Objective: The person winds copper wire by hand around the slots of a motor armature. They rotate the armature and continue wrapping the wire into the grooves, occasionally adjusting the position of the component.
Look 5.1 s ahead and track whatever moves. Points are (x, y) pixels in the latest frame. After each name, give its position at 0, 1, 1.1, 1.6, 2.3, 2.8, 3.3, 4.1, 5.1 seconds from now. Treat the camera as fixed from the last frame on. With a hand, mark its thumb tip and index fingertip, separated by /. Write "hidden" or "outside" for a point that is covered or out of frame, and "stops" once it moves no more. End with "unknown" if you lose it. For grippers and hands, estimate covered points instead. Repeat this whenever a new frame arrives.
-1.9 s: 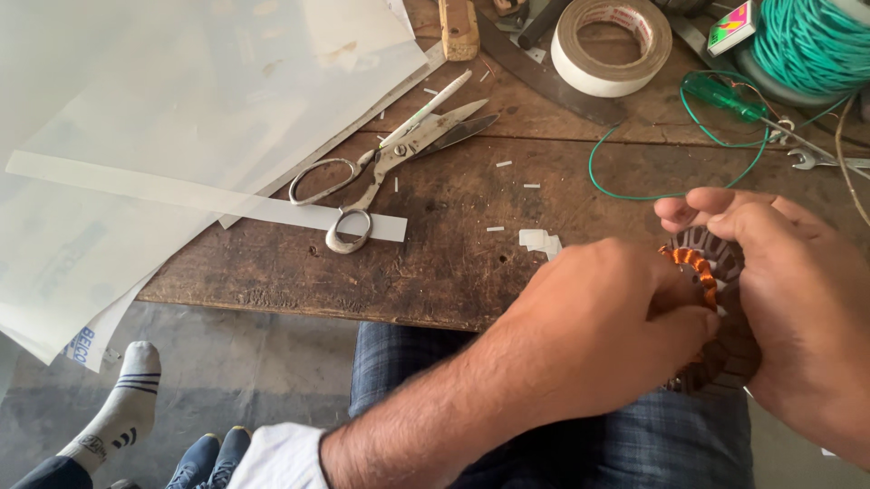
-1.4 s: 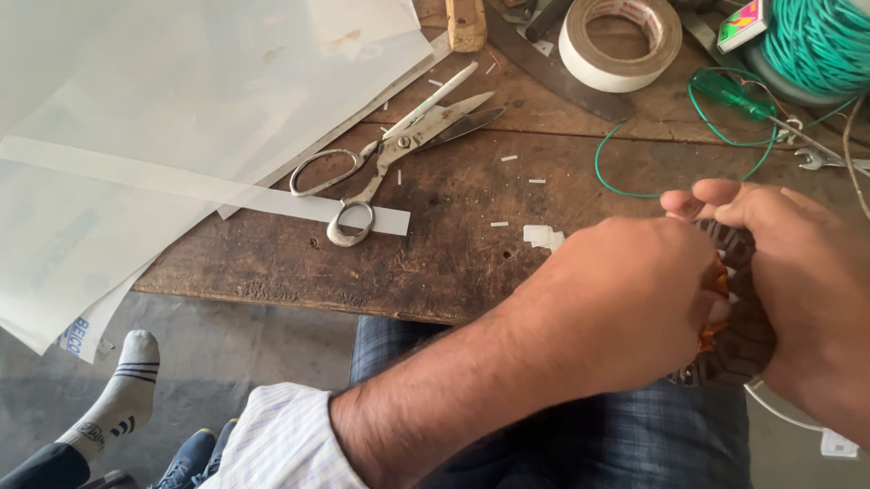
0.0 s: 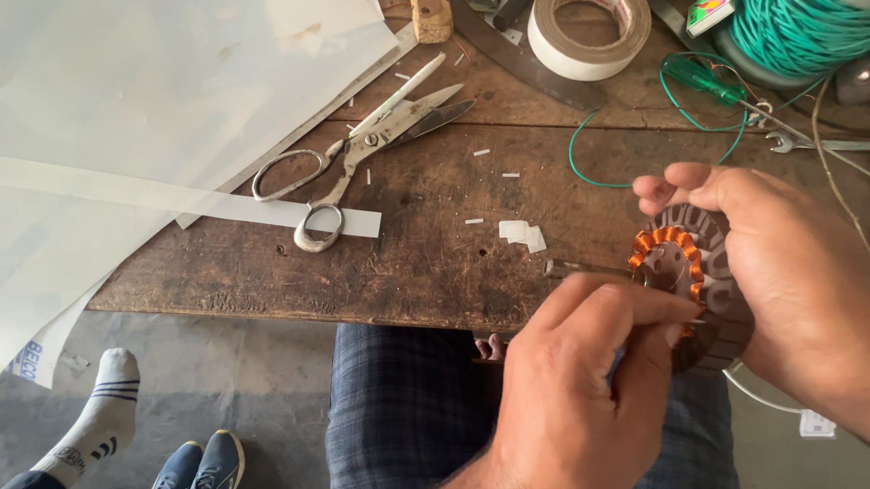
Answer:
left hand: (663, 328)/(681, 302) (684, 327)/(681, 318) (683, 327)/(682, 318) (680, 329)/(681, 320) (683, 342)/(698, 315) (677, 338)/(691, 319) (683, 366)/(685, 343) (694, 356)/(706, 328) (694, 333)/(696, 326)
right hand: (706, 186)/(680, 180) (706, 185)/(681, 177) (708, 186)/(682, 178) (708, 190)/(681, 178) (708, 198)/(681, 185) (709, 192)/(681, 179) (706, 204)/(684, 189) (710, 204)/(688, 193) (702, 199)/(676, 194)

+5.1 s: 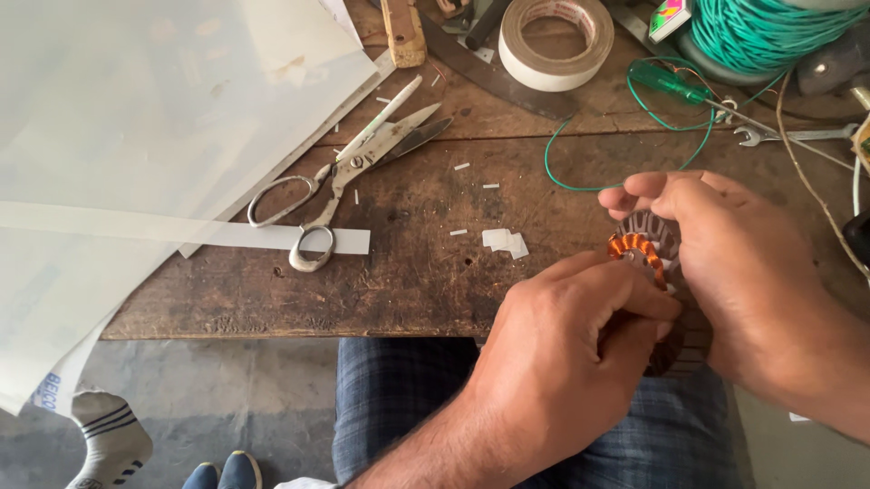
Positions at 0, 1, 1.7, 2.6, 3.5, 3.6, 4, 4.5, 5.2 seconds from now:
copper-wound motor armature: (659, 281) (658, 283) (663, 295) (670, 301) (670, 276) (669, 276) (672, 273) (673, 273) (664, 268)
left hand: (652, 328)/(653, 320) (636, 324)/(667, 300) (673, 340)/(680, 290) (672, 324)/(720, 266) (669, 310)/(641, 179) (691, 310)/(645, 184) (699, 297)/(640, 189) (700, 300)/(659, 179) (694, 285)/(642, 187)
right hand: (663, 199)/(640, 196) (659, 230)/(644, 235) (650, 233)/(636, 238) (656, 240)/(643, 244) (731, 258)/(687, 262) (716, 251)/(672, 253) (723, 262)/(683, 257) (723, 255)/(687, 255) (715, 250)/(682, 258)

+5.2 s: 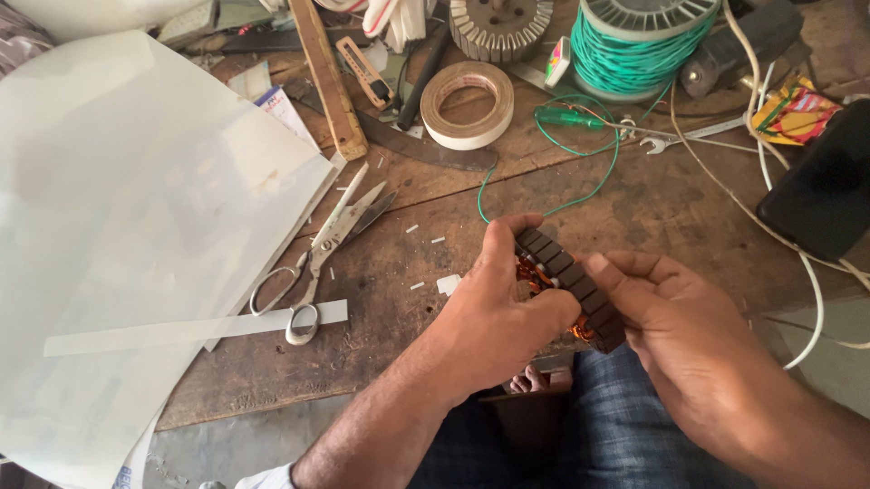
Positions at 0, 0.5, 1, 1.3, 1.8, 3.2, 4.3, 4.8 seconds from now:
copper-wound motor armature: (565, 288) (552, 291) (549, 290) (559, 279) (558, 275) (552, 274) (542, 276) (536, 283)
small white insulation piece: hidden hidden hidden (432, 289) (422, 304) (515, 308) (540, 302) (534, 305)
left hand: (569, 303)/(531, 225) (505, 327)/(498, 311) (483, 284)/(481, 253) (399, 306)/(392, 286) (436, 331)/(420, 296) (513, 328)/(503, 301) (530, 314)/(531, 308) (506, 317)/(510, 299)
right hand: (606, 264)/(594, 273) (613, 235)/(591, 250) (546, 197)/(542, 209) (529, 184)/(533, 200) (524, 180)/(526, 198) (520, 184)/(527, 205) (530, 184)/(551, 208) (529, 182)/(538, 208)

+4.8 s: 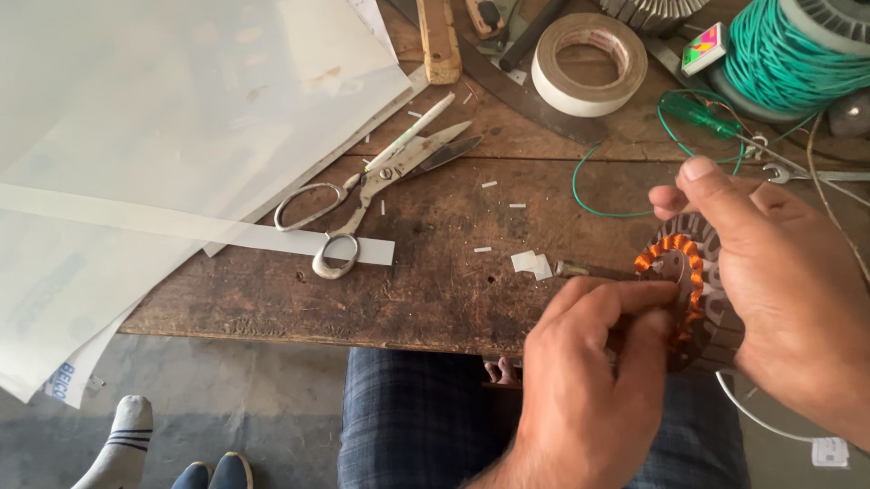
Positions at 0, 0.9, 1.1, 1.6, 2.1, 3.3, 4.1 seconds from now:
left hand: (664, 318)/(671, 298) (680, 334)/(685, 321) (680, 335)/(688, 311) (684, 353)/(693, 326) (680, 347)/(682, 329) (679, 327)/(687, 319) (689, 324)/(699, 317)

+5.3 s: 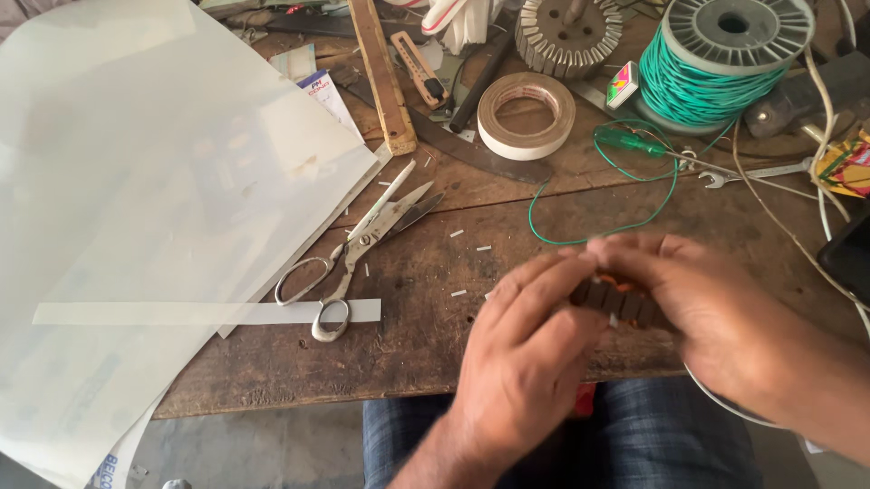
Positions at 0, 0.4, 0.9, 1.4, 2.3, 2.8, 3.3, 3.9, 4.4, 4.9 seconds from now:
copper-wound motor armature: (618, 299) (605, 298) (609, 296) (618, 297) (620, 299) (613, 308) (600, 294) stops
left hand: (594, 336)/(595, 320) (585, 331)/(585, 322) (604, 329)/(587, 315) (588, 326)/(599, 290) (584, 326)/(605, 291) (574, 330)/(590, 292) (588, 335)/(527, 240) (589, 331)/(532, 240) (593, 333)/(533, 244) (585, 328)/(532, 236)
right hand: (620, 249)/(606, 264) (611, 246)/(612, 246) (614, 249)/(617, 251) (621, 249)/(624, 254) (618, 249)/(622, 254) (612, 250)/(607, 256) (620, 261)/(616, 245) (624, 261)/(631, 254) (620, 262)/(634, 263) (621, 263)/(633, 264)

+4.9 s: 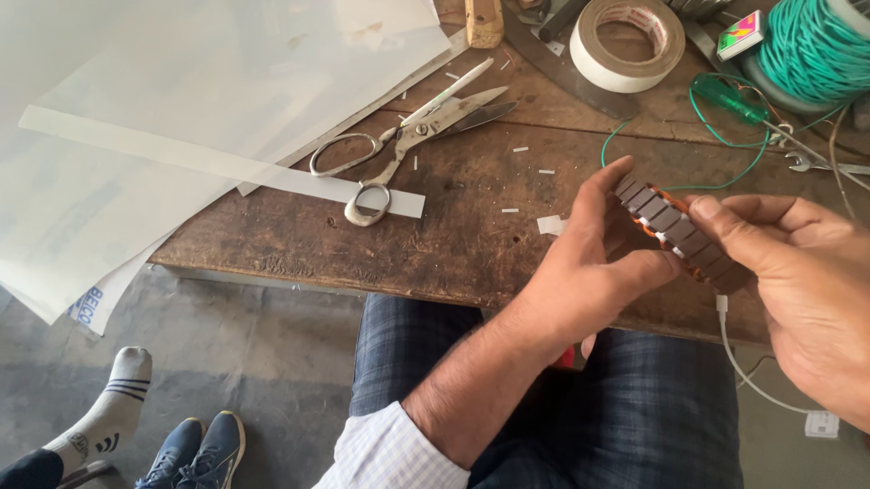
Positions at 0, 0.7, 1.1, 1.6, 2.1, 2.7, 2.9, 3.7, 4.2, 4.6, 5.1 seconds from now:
copper-wound motor armature: (680, 235) (683, 233) (686, 236) (721, 271) (713, 263) (723, 258) (722, 261) (706, 271) (705, 261) (709, 266) (712, 264)
small white insulation piece: hidden hidden hidden hidden (561, 215) (561, 215) (561, 215) (561, 215) (563, 213) (569, 288) (708, 279)
left hand: (669, 261)/(622, 161) (664, 268)/(616, 187) (653, 274)/(631, 244) (652, 263)/(669, 227) (695, 281)/(697, 249) (726, 305)/(690, 304) (724, 306)/(692, 303) (643, 272)/(639, 258) (565, 269)/(555, 215) (546, 319)/(554, 282) (692, 296)/(724, 257)
right hand: (714, 209)/(718, 216) (745, 201)/(719, 212) (752, 199)/(715, 213) (759, 168)/(712, 190) (754, 183)/(713, 182) (741, 203)/(704, 196) (745, 195)/(704, 194) (746, 195)/(709, 192) (737, 174)/(708, 175) (732, 173)/(701, 178) (739, 180)/(704, 184)

